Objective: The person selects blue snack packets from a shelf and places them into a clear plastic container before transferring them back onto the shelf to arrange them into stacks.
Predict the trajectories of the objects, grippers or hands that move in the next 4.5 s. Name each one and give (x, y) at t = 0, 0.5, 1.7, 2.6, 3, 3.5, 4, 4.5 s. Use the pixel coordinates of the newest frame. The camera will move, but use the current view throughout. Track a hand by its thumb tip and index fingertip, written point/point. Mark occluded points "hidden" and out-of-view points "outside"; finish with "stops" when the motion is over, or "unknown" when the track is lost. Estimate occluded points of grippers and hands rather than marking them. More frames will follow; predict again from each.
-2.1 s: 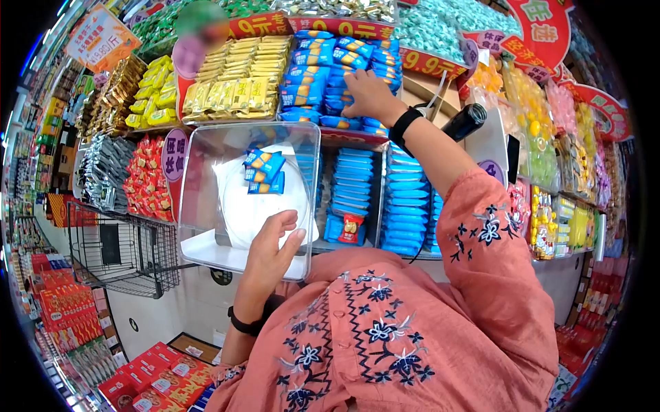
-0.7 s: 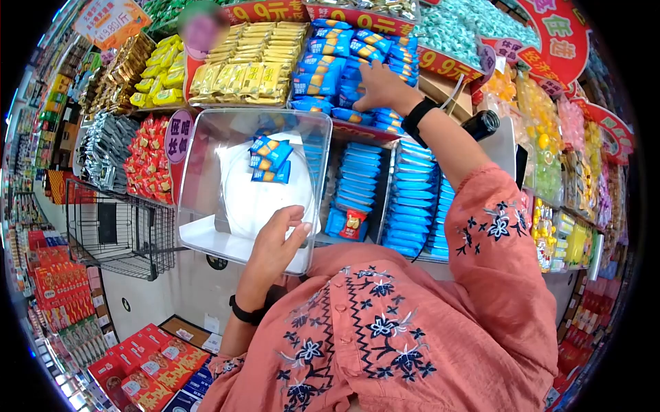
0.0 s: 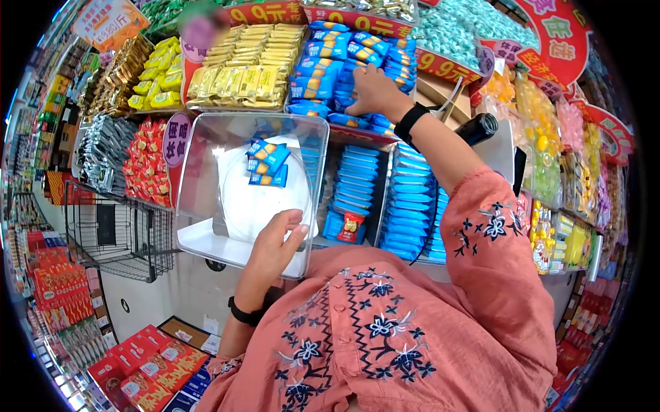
bunch of blue snack packets: (348, 85) (349, 85) (234, 147) (241, 193) stops
blue snack packet: hidden hidden hidden hidden (314, 57) (312, 58) (316, 54) (304, 83)
left hand: (304, 228)/(299, 215) (302, 225)/(297, 211) (288, 243)/(281, 227) stops
right hand: (352, 110)/(360, 78) (353, 108)/(362, 77) (246, 180)/(252, 135) (206, 180)/(211, 144) (311, 78)/(323, 49) (326, 54)/(331, 47) (330, 55)/(333, 43) (313, 78)/(317, 72)

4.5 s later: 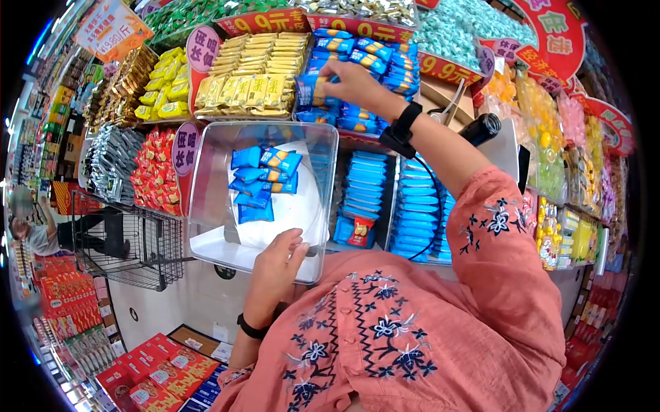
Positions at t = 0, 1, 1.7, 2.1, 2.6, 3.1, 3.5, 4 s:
blue snack packet: (312, 91) (277, 161) hidden hidden hidden hidden hidden hidden
bunch of blue snack packets: (316, 93) (314, 94) (236, 145) (226, 169) (238, 169) stops
blue snack packet: (368, 61) (368, 61) (368, 61) (368, 61) (366, 59) (365, 58) (364, 50) (355, 61)
right hand: (320, 86)/(324, 80) (319, 108)/(326, 81) (246, 167)/(246, 131) (234, 178)/(227, 155) (346, 50)/(352, 35) (373, 54)/(383, 46) (366, 61)/(375, 46) (357, 75)/(367, 53)

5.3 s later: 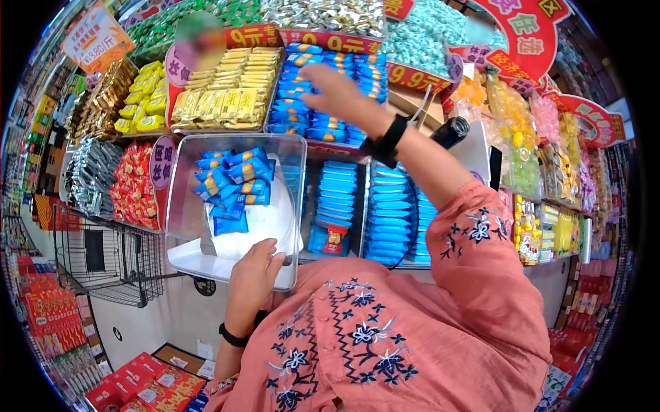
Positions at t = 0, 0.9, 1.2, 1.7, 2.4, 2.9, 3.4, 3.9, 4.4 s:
bunch of blue snack packets: (371, 74) (363, 87) (363, 82) (258, 121) (220, 212) (223, 225) stops
pair of blue snack packets: hidden hidden hidden hidden hidden (303, 54) (302, 54) (296, 50) (212, 159)
left hand: (280, 256)/(272, 243) (282, 253)/(273, 241) (281, 253)/(273, 242) (279, 255)/(270, 242) (281, 260)/(273, 247) (281, 257)/(272, 244) (281, 256)/(273, 243) (278, 254)/(270, 241) (210, 219)/(226, 210)
right hand: (302, 96)/(302, 74) (367, 104)/(372, 77) (368, 96)/(374, 71) (257, 159)/(263, 119) (198, 206)/(198, 178) (313, 71)/(320, 45) (306, 67)/(311, 43) (306, 57)/(305, 42) (240, 161)/(215, 141)

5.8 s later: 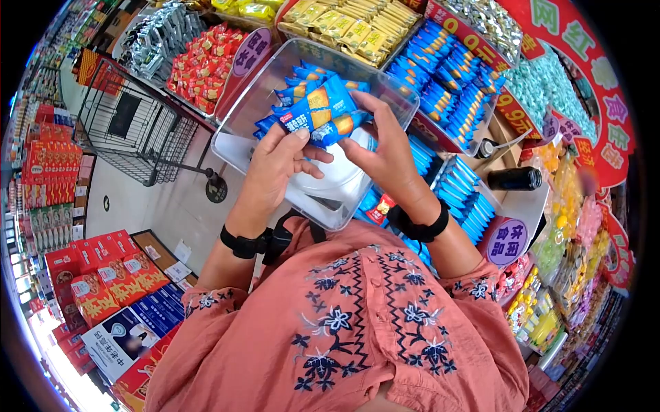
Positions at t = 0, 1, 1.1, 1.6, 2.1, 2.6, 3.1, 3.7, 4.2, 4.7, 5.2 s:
pair of blue snack packets: (322, 111) (289, 106) (288, 104) (302, 88) stops
bunch of blue snack packets: hidden hidden hidden (466, 66) (466, 66) (457, 66) (456, 68) (351, 120) (354, 147) (360, 143) (360, 143)
left hand: (303, 129)/(313, 119) (278, 110)/(280, 101) (278, 106)/(280, 99) (273, 116)/(265, 94) (349, 194)/(346, 178) stops
right hand: (346, 142)/(356, 98) (352, 143)/(356, 107) (359, 141)/(363, 108) (397, 123)/(403, 96) (451, 87)/(470, 66) (449, 87)/(467, 69) (451, 82)/(467, 65) (365, 142)/(370, 109) (363, 132)/(369, 104) (486, 82)/(499, 71) (486, 92)/(502, 75)

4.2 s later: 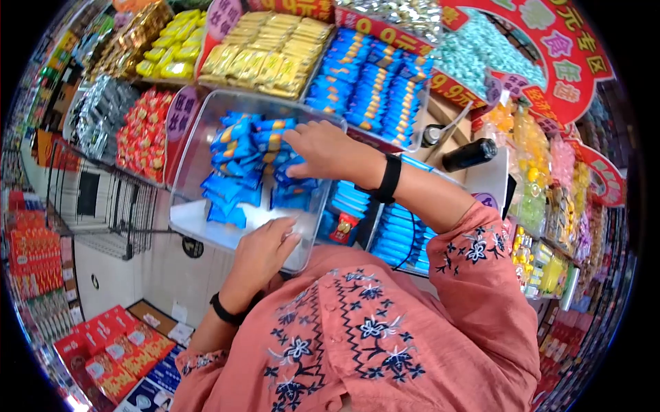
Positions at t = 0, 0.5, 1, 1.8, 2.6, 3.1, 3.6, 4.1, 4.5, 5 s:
bunch of blue snack packets: (417, 68) (415, 62) (417, 66) (421, 53) (259, 186) (262, 199) stops
bunch of blue snack packets: hidden (385, 55) (385, 55) (385, 55) (385, 55) (385, 55) (381, 53) (385, 50) (332, 75) (254, 211)
left hand: (296, 238)/(291, 222) (296, 237)/(290, 223) (296, 233)/(291, 220) (296, 235)/(289, 223) (298, 241)/(292, 228) (298, 240)/(292, 229) (298, 236)/(291, 226) (294, 237)/(288, 226) (288, 237)/(286, 235) (283, 239)/(281, 240)
right hand: (295, 169)/(293, 140) (411, 72)/(422, 55) (415, 81)/(427, 57) (414, 67)/(427, 65) (266, 191)/(277, 166) (380, 61)/(389, 42) (383, 68)/(396, 51) (385, 61)/(399, 48) (337, 100)/(353, 81) (284, 240)/(271, 202)

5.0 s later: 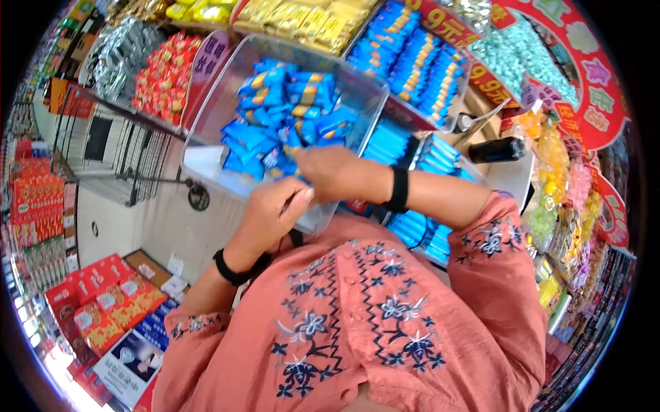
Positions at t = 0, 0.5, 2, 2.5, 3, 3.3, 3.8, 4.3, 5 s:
bunch of blue snack packets: (278, 162) (294, 166) hidden hidden hidden hidden hidden hidden hidden
blue snack packet: hidden hidden (402, 76) (401, 75) (400, 72) (397, 72) (394, 69) (417, 56) (411, 68)
left hand: (308, 194)/(305, 195) (318, 199)/(315, 188) (379, 59)/(367, 37) (390, 51)/(368, 52) (378, 51)/(361, 34) (375, 50)/(363, 45) (381, 52)/(366, 50) (398, 39)/(381, 43) (387, 61)/(366, 44)
right hand: (305, 197)/(297, 155) (392, 44)/(399, 35) (403, 65)/(401, 71) (398, 64)/(399, 67) (396, 63)/(398, 63) (397, 60)/(396, 59) (391, 60)/(391, 58) (417, 56)/(413, 56) (404, 67)/(404, 62)

